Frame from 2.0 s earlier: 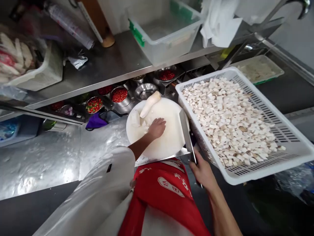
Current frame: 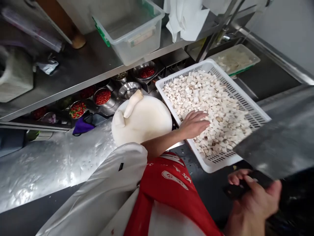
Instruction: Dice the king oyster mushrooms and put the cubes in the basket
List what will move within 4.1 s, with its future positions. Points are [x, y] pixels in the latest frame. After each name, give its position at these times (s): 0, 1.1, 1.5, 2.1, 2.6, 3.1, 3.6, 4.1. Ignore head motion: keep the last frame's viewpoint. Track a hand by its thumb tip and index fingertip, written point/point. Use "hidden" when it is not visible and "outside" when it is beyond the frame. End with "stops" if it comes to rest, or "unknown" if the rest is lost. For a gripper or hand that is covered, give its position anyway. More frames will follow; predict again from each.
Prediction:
steel cleaver with black handle: [277, 141] [146, 134] [144, 136] [142, 143] [131, 132] [137, 143] [134, 136] [132, 139]
short king oyster mushroom piece: [119, 120] [122, 129] [132, 138] [137, 141] [135, 140] [135, 141] [138, 139] [137, 134]
left hand: [206, 124]/[208, 124] [124, 133]/[121, 127] [136, 148]/[136, 143] [139, 143]/[137, 139] [136, 144]/[134, 140] [135, 144]/[133, 141] [137, 145]/[135, 142] [135, 144]/[134, 143]
right hand: [239, 172]/[259, 173] [157, 157]/[157, 147] [155, 154]/[153, 147] [157, 165]/[150, 155] [143, 146]/[142, 145] [150, 163]/[144, 153] [145, 151]/[146, 150] [145, 157]/[143, 154]

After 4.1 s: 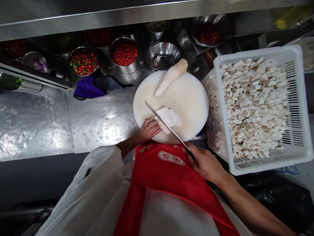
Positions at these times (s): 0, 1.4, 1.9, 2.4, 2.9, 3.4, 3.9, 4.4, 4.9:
steel cleaver with black handle: [166, 126] [164, 122] [198, 130] [177, 129] [173, 126] [171, 122] [166, 129] [160, 122] [157, 121]
short king oyster mushroom piece: [166, 119] [167, 119] [167, 118] [160, 120] [157, 123] [162, 121] stops
left hand: [162, 130]/[160, 128] [160, 131]/[159, 124] [154, 125]/[163, 118] [147, 124]/[156, 120] [144, 126]/[152, 124] [153, 127]/[159, 120] [158, 132]/[158, 126] [156, 131]/[156, 126] [156, 132]/[156, 127]
right hand: [187, 154]/[180, 148] [178, 151]/[167, 135] [195, 165]/[193, 158] [186, 165]/[178, 150] [183, 158]/[174, 144] [181, 145]/[178, 140] [181, 156]/[178, 151] [170, 145]/[168, 141] [167, 143]/[166, 140]

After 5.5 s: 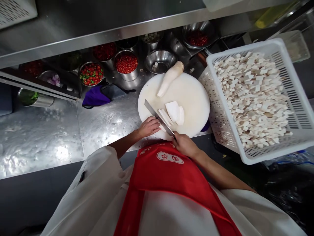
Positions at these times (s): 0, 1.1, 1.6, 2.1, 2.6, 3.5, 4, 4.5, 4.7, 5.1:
steel cleaver with black handle: [159, 119] [219, 127] [173, 138] [176, 123] [174, 124] [171, 125] [153, 117] [174, 123] [168, 127] [164, 119]
short king oyster mushroom piece: [169, 116] [171, 117] [156, 72] [160, 120] [161, 119] [160, 120] [161, 119] [162, 118] [167, 115] [166, 114]
left hand: [161, 129]/[160, 126] [173, 110]/[186, 112] [157, 77]/[154, 66] [160, 132]/[159, 123] [159, 127]/[160, 109] [156, 120]/[158, 114] [108, 151]/[106, 147] [162, 126]/[161, 121] stops
right hand: [174, 139]/[173, 137] [206, 161]/[208, 155] [190, 166]/[180, 160] [186, 143]/[181, 142] [184, 144]/[176, 137] [181, 146]/[175, 137] [123, 138]/[120, 129] [190, 151]/[184, 143] [185, 154]/[179, 146] [177, 142]/[174, 138]

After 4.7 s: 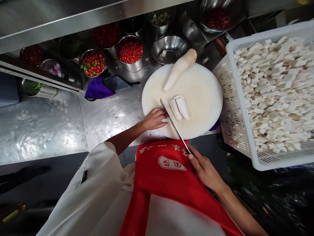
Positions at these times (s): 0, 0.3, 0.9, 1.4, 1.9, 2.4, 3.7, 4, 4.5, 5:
steel cleaver with black handle: [174, 125] [169, 117] [172, 123] [167, 116] [167, 109] [170, 129] [214, 143] [219, 127] [211, 118] [203, 109]
short king oyster mushroom piece: [173, 111] [172, 111] [174, 111] [175, 112] [176, 111] [182, 111] [179, 115] [184, 103] stops
left hand: [167, 124]/[167, 119] [167, 124]/[167, 119] [165, 122]/[165, 120] [163, 122]/[163, 120] [165, 122]/[166, 119] [172, 118]/[174, 117] [169, 119]/[185, 106] [182, 109]/[177, 88] [191, 116]/[187, 101] [178, 101]/[166, 94]
right hand: [191, 156]/[184, 147] [182, 143]/[178, 137] [186, 151]/[181, 143] [184, 145]/[178, 138] [179, 136]/[175, 130] [181, 151]/[175, 138] [233, 186]/[226, 170] [232, 161]/[226, 146] unknown

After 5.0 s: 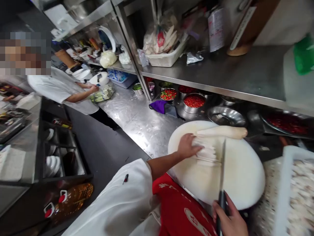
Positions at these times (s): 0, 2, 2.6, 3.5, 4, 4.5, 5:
steel cleaver with black handle: [223, 174] hidden [223, 177] [216, 170] [214, 157] [205, 159] [210, 168]
short king oyster mushroom piece: [206, 151] [202, 154] [204, 158] [203, 166] stops
left hand: [203, 147]/[197, 136] [197, 165]/[198, 147] [201, 166]/[197, 152] [200, 164]/[200, 157] [201, 165]/[199, 158] [202, 165]/[200, 160] [199, 165]/[196, 161]

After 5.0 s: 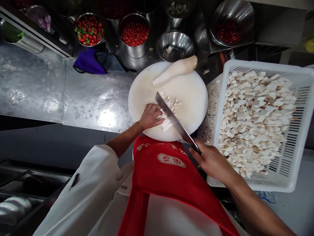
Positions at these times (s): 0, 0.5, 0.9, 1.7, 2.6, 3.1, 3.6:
steel cleaver with black handle: [174, 119] [165, 105] [161, 114] [165, 121] [179, 111] [194, 124] [175, 134]
short king oyster mushroom piece: [167, 116] [164, 117] [166, 111] [167, 110] [160, 108] [167, 112] [168, 113]
left hand: [164, 119]/[160, 117] [162, 120]/[159, 117] [161, 120]/[158, 118] [157, 117]/[156, 117] [146, 110]/[147, 105] [153, 102]/[150, 95] [166, 117]/[164, 99]
right hand: [191, 147]/[185, 142] [179, 134]/[177, 132] [177, 139]/[175, 136] [180, 147]/[177, 144] [184, 155]/[181, 134] [188, 159]/[188, 148] [164, 155]/[167, 154]

